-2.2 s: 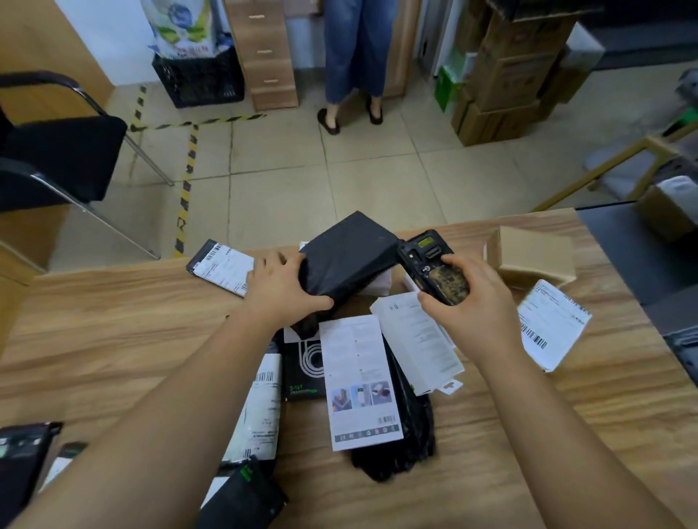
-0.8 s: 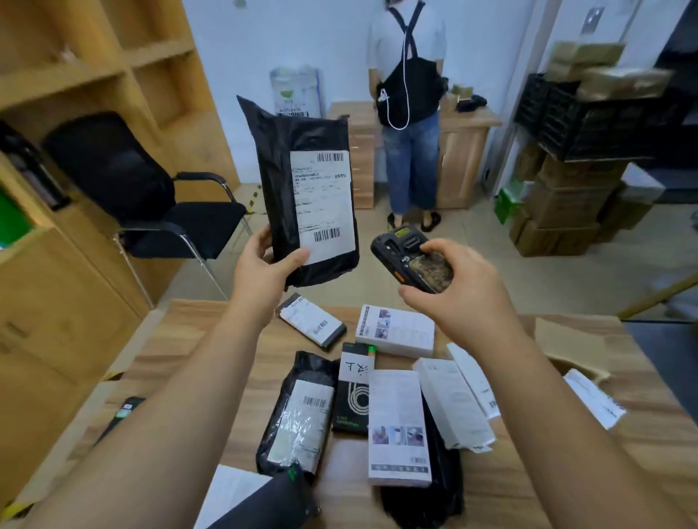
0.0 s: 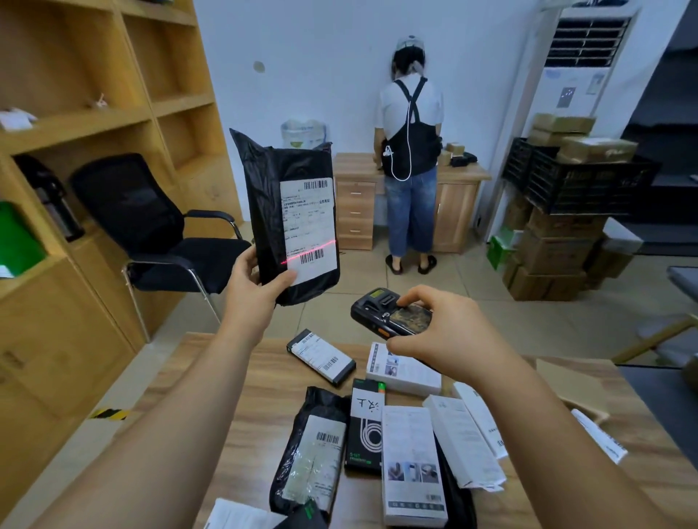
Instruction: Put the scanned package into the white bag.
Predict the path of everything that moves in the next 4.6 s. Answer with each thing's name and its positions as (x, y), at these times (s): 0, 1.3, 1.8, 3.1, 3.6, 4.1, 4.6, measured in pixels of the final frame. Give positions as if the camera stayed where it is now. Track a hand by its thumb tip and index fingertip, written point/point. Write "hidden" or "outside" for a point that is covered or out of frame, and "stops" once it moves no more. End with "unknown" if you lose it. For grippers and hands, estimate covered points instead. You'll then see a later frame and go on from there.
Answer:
black handheld barcode scanner: (390, 314) (331, 324) outside hidden hidden hidden hidden
large matte black mailer with white label: (294, 221) (226, 279) (546, 443) hidden hidden hidden hidden
left hand: (293, 272)/(265, 244) (221, 303)/(229, 288) (509, 504)/(521, 434) unknown
right hand: (388, 344)/(394, 302) (315, 355)/(340, 316) outside unknown

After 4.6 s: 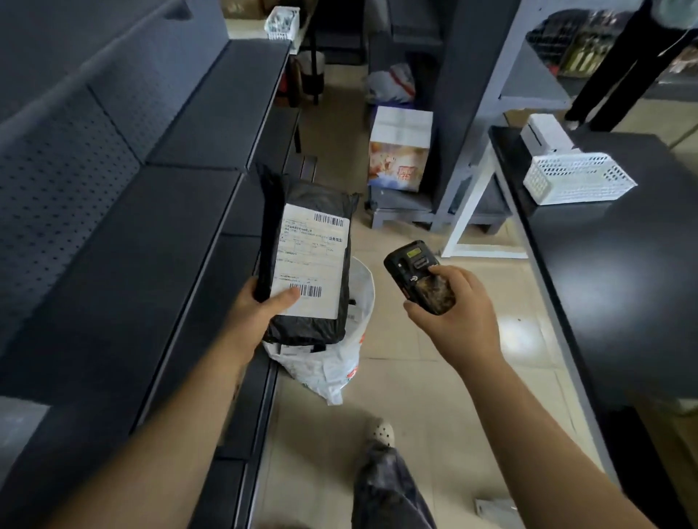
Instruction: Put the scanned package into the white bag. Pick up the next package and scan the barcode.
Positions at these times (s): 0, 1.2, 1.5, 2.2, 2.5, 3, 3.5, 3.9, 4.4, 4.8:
black handheld barcode scanner: (420, 278) (356, 285) (359, 286) (347, 245) (333, 201) (136, 327) hidden hidden hidden hidden
large matte black mailer with white label: (309, 262) (306, 304) (302, 314) (303, 319) (303, 319) (303, 319) hidden hidden hidden hidden
left hand: (301, 291)/(293, 276) (303, 310)/(297, 314) (289, 318)/(283, 325) (302, 265)/(297, 254) (284, 229)/(273, 213) outside unknown
right hand: (409, 304)/(429, 267) (352, 298)/(361, 282) (356, 300)/(364, 282) (343, 263)/(351, 241) (333, 225)/(337, 193) (177, 384)/(128, 302) unknown

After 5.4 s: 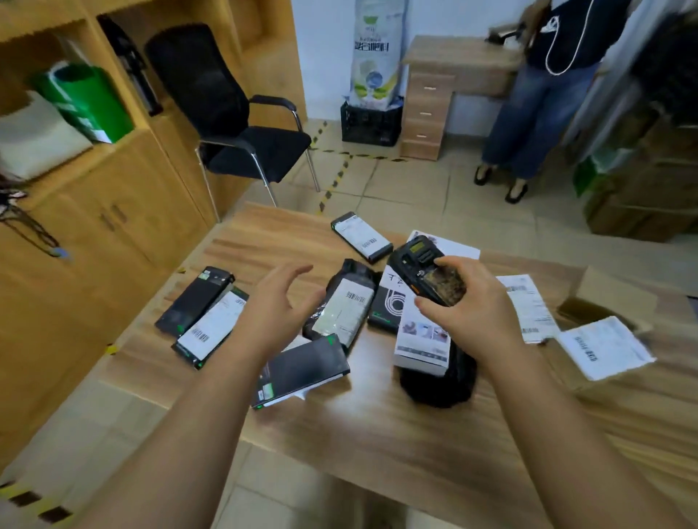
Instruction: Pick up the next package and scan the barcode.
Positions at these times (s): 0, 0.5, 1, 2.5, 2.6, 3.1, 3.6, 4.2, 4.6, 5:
black handheld barcode scanner: (426, 273) (392, 293) (397, 298) (362, 171) (364, 168) (375, 142) (377, 153) hidden hidden hidden
glossy black wrapped parcel with white label: (345, 305) (345, 305) (335, 294) (296, 96) (298, 95) (262, 111) (279, 109) outside hidden hidden
left hand: (320, 292)/(313, 269) (331, 314)/(311, 307) (320, 314)/(300, 300) (287, 150)/(268, 131) (287, 149)/(270, 129) (258, 143)/(252, 134) (270, 147)/(272, 133) outside unknown
right hand: (420, 301)/(434, 262) (381, 314)/(400, 289) (385, 317)/(405, 293) (353, 202)/(371, 161) (355, 199)/(373, 159) (361, 175)/(380, 132) (359, 184)/(389, 142) unknown

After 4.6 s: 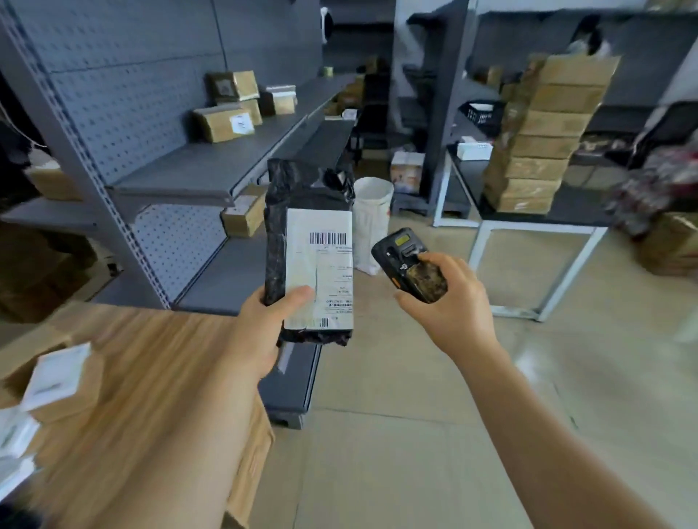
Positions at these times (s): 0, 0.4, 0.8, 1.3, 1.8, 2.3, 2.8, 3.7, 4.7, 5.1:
black handheld barcode scanner: (409, 266) (441, 209) (457, 169) (441, 138) (403, 131) (402, 140) (388, 170) (392, 185) (382, 143) (374, 118)
glossy black wrapped parcel with white label: (311, 254) (376, 197) (409, 159) (400, 131) (371, 127) (379, 139) (370, 176) (381, 215) (379, 201) (379, 201)
left hand: (308, 292)/(308, 282) (376, 219)/(369, 215) (407, 174)/(403, 171) (400, 142)/(395, 141) (371, 136)/(369, 134) (379, 144)/(376, 145) (371, 175)/(366, 179) (378, 215)/(374, 218) (368, 148)/(366, 147) (363, 122)/(359, 120)
right hand: (399, 293)/(417, 257) (433, 227)/(447, 204) (450, 180)/(464, 164) (436, 146)/(445, 135) (400, 137)/(405, 128) (399, 144)/(404, 139) (387, 173)/(389, 170) (389, 188)/(393, 184) (381, 147)/(383, 142) (374, 123)/(374, 117)

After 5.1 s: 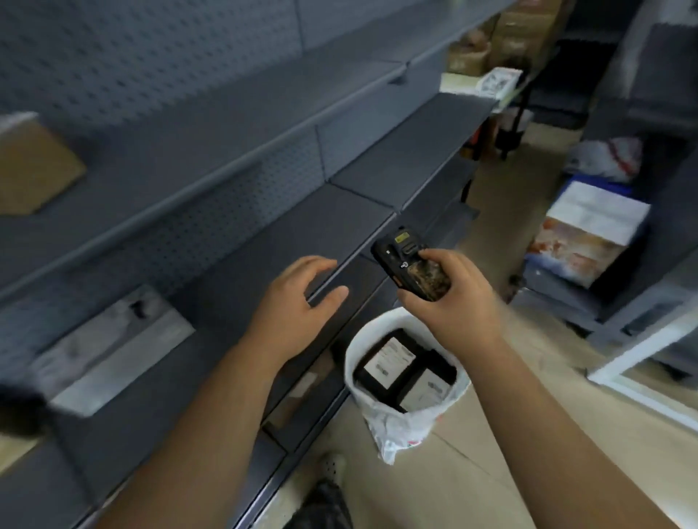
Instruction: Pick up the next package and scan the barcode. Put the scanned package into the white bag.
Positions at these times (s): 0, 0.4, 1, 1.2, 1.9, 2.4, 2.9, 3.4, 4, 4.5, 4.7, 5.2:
black handheld barcode scanner: (410, 265) (46, 465) hidden hidden hidden hidden hidden hidden hidden hidden hidden hidden
left hand: (342, 289)/(337, 264) outside unknown
right hand: (399, 293)/(417, 254) outside/(59, 434) unknown

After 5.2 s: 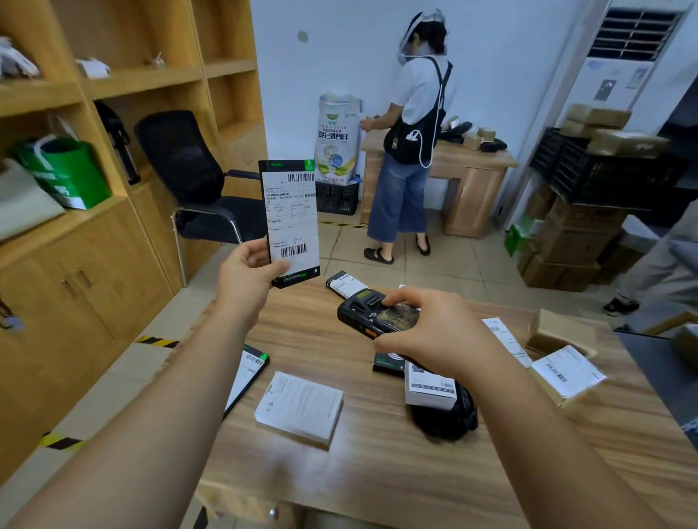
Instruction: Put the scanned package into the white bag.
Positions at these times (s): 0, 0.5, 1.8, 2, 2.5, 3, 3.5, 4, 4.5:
black handheld barcode scanner: (377, 315) (405, 285) hidden hidden hidden hidden hidden hidden hidden
slim black and green box with shipping label: (290, 222) (292, 234) outside hidden hidden hidden hidden hidden outside
left hand: (287, 262)/(275, 243) (297, 258)/(292, 247) outside unknown
right hand: (382, 343)/(379, 302) (397, 314)/(406, 275) unknown

